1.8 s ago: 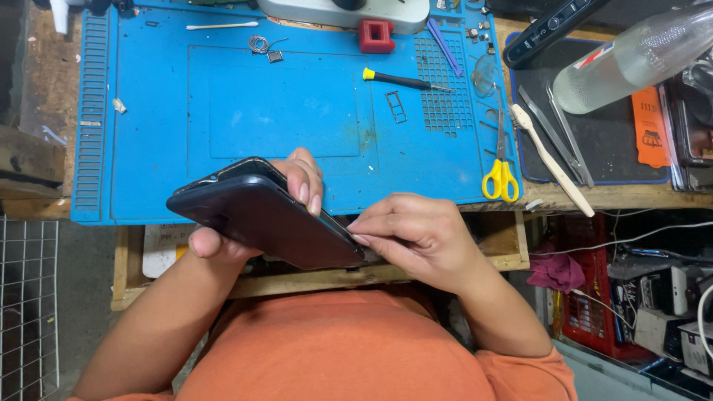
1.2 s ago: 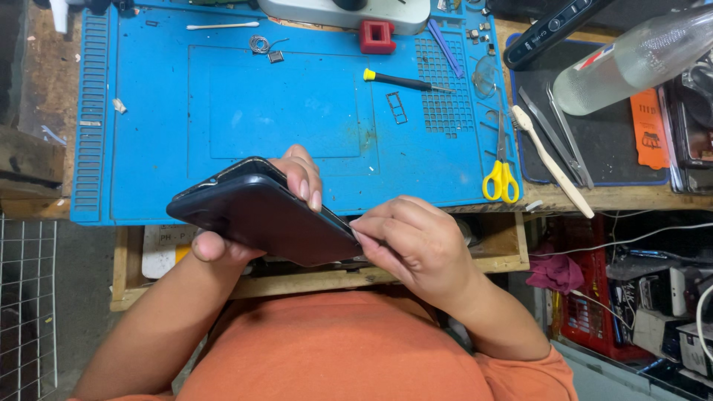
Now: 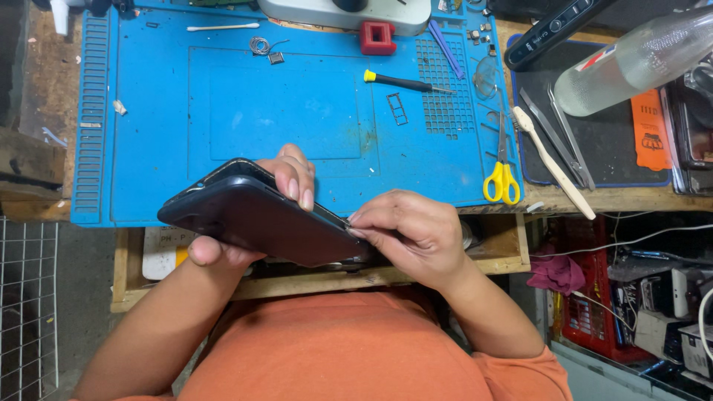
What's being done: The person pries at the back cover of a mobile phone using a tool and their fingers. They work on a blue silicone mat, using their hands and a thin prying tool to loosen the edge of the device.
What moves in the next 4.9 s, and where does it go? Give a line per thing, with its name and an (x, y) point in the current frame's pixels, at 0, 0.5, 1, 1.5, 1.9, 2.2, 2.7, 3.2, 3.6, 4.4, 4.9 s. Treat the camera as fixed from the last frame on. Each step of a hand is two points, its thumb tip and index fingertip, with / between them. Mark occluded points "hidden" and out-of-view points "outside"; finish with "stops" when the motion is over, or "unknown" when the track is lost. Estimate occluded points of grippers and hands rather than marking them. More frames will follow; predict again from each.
left hand: (186, 260)/(293, 196) (194, 261)/(297, 201) (194, 261)/(290, 197) (193, 257)/(292, 197) (194, 257)/(290, 197) (193, 258)/(291, 197) (191, 251)/(281, 197) (185, 247)/(278, 195) (193, 247)/(285, 192) stops
right hand: (359, 230)/(358, 222) (354, 224)/(357, 218) (349, 218)/(354, 216) (368, 222)/(354, 214) (375, 223)/(356, 218) (369, 223)/(356, 219) (357, 217)/(351, 216) (367, 225)/(350, 215) (373, 227)/(351, 216) (365, 222)/(353, 217) (364, 221)/(354, 218)

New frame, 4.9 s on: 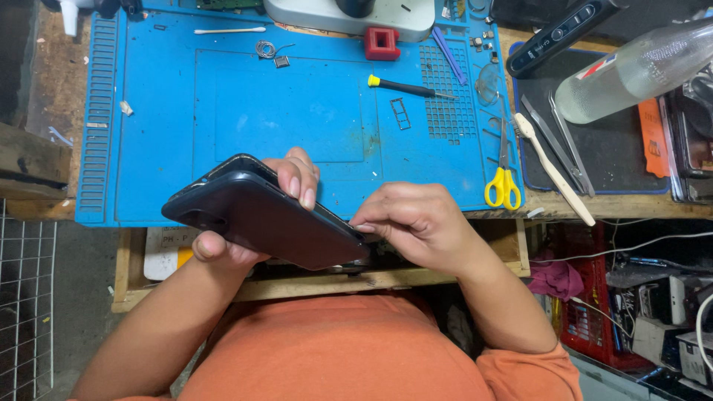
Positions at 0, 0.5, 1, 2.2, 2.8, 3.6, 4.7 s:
curved-tip metal tweezers: (573, 146) (573, 146) (573, 146) (575, 144) (612, 131) (410, 242) (413, 244)
left hand: (201, 251)/(290, 198) (206, 249)/(289, 195) (205, 250)/(289, 185) (192, 246)/(289, 190) (190, 248)/(286, 194) (186, 247)/(279, 192) (181, 236)/(277, 185)
right hand: (368, 223)/(359, 220) (371, 223)/(355, 217) (357, 218)/(351, 206) (568, 140)/(582, 127) (603, 135)/(613, 107) (419, 249)/(389, 224) (404, 248)/(377, 234)

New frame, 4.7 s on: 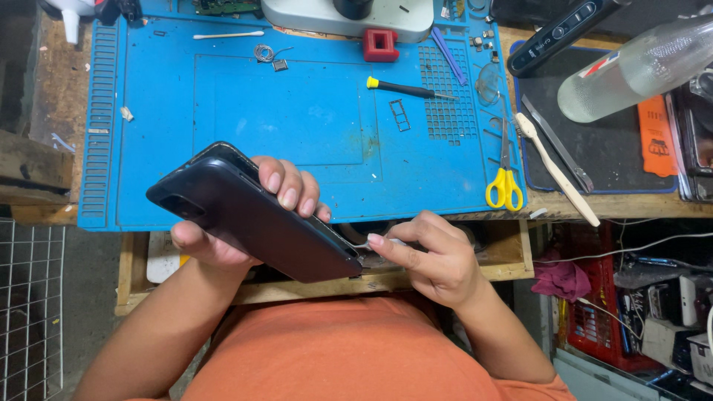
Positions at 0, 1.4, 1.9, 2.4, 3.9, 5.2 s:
curved-tip metal tweezers: (405, 247) (398, 244) (398, 241) (394, 242) (376, 242) (374, 234)
left hand: (174, 240)/(271, 189) (173, 248)/(271, 197) (174, 255)/(272, 201) (182, 271)/(279, 200) (188, 257)/(274, 194) (194, 266)/(280, 206)
right hand: (400, 251)/(372, 236) (394, 247)/(382, 226) (390, 246)/(380, 222) (385, 244)/(379, 221) (379, 245)/(363, 227) (383, 242)/(369, 222)

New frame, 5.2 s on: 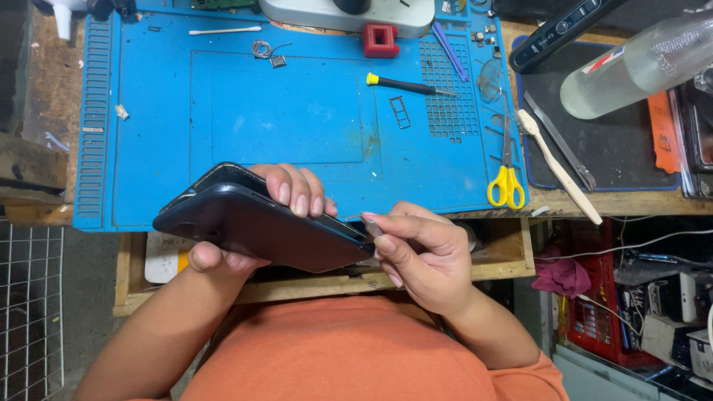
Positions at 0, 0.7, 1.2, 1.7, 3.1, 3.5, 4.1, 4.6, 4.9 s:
curved-tip metal tweezers: (377, 233) (395, 230) (404, 231) (407, 226) (406, 225) (404, 225) (403, 225) (394, 230) (400, 224)
right hand: (385, 241)/(370, 221) (393, 236)/(382, 211) (391, 238)/(383, 222) (404, 242)/(381, 221) (407, 240)/(382, 221) (403, 239)/(377, 220) (400, 240)/(376, 222) (383, 231)/(375, 218) (386, 226)/(382, 213)

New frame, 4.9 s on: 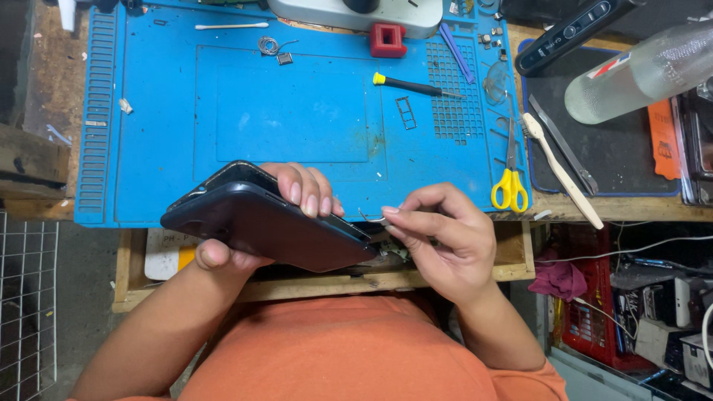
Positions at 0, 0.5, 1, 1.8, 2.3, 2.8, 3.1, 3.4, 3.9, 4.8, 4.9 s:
curved-tip metal tweezers: (408, 224) (405, 230) (404, 233) (398, 233) (395, 232) (398, 234) (394, 237) (394, 236) (400, 233) (373, 218) (376, 216)
left hand: (206, 258)/(291, 199) (200, 258)/(287, 199) (193, 259)/(287, 199) (199, 254)/(287, 197) (202, 256)/(284, 198) (200, 256)/(285, 197) (205, 256)/(288, 199) (210, 255)/(289, 200) (207, 257)/(292, 204) (216, 265)/(303, 209) (216, 265)/(303, 209)
right hand: (393, 225)/(390, 213) (398, 236)/(389, 220) (396, 237)/(386, 221) (397, 237)/(378, 220) (384, 238)/(375, 219) (392, 238)/(381, 223) (383, 244)/(378, 221) (382, 244)/(377, 217) (381, 244)/(384, 213) (357, 225)/(362, 218) (360, 223)/(364, 221)

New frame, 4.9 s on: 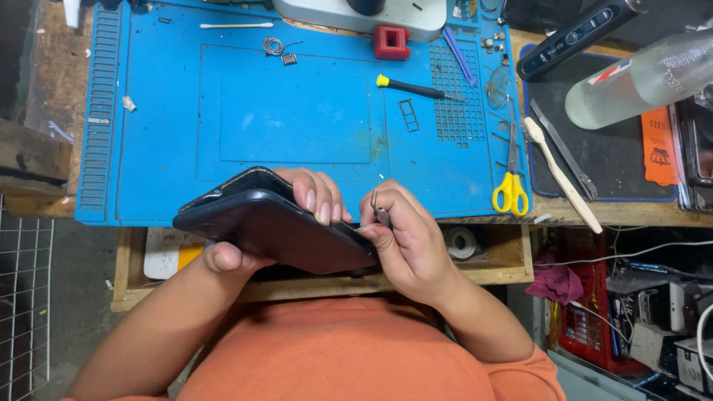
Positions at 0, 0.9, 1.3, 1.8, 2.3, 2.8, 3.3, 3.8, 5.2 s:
dark blue mobile phone: (274, 224) (255, 205) (255, 203) (255, 204) (257, 208) (254, 204) (246, 198) (251, 200) (255, 205)
curved-tip metal tweezers: (381, 214) (470, 200) (454, 214) (471, 215) (626, 154) (571, 135) (605, 147) stops
left hand: (221, 261)/(307, 207) (167, 222)/(261, 172) (158, 218)/(249, 179) (157, 221)/(251, 185) (160, 218)/(252, 181) (147, 208)/(241, 178) (128, 194)/(223, 167) (133, 212)/(227, 173) (140, 226)/(232, 184)
right hand: (363, 222)/(367, 219) (451, 207)/(461, 176) (446, 213)/(439, 193) (464, 203)/(462, 200) (607, 138)/(612, 138) (547, 122)/(550, 99) (431, 231)/(430, 220) (369, 254)/(371, 241) (377, 259)/(373, 245)

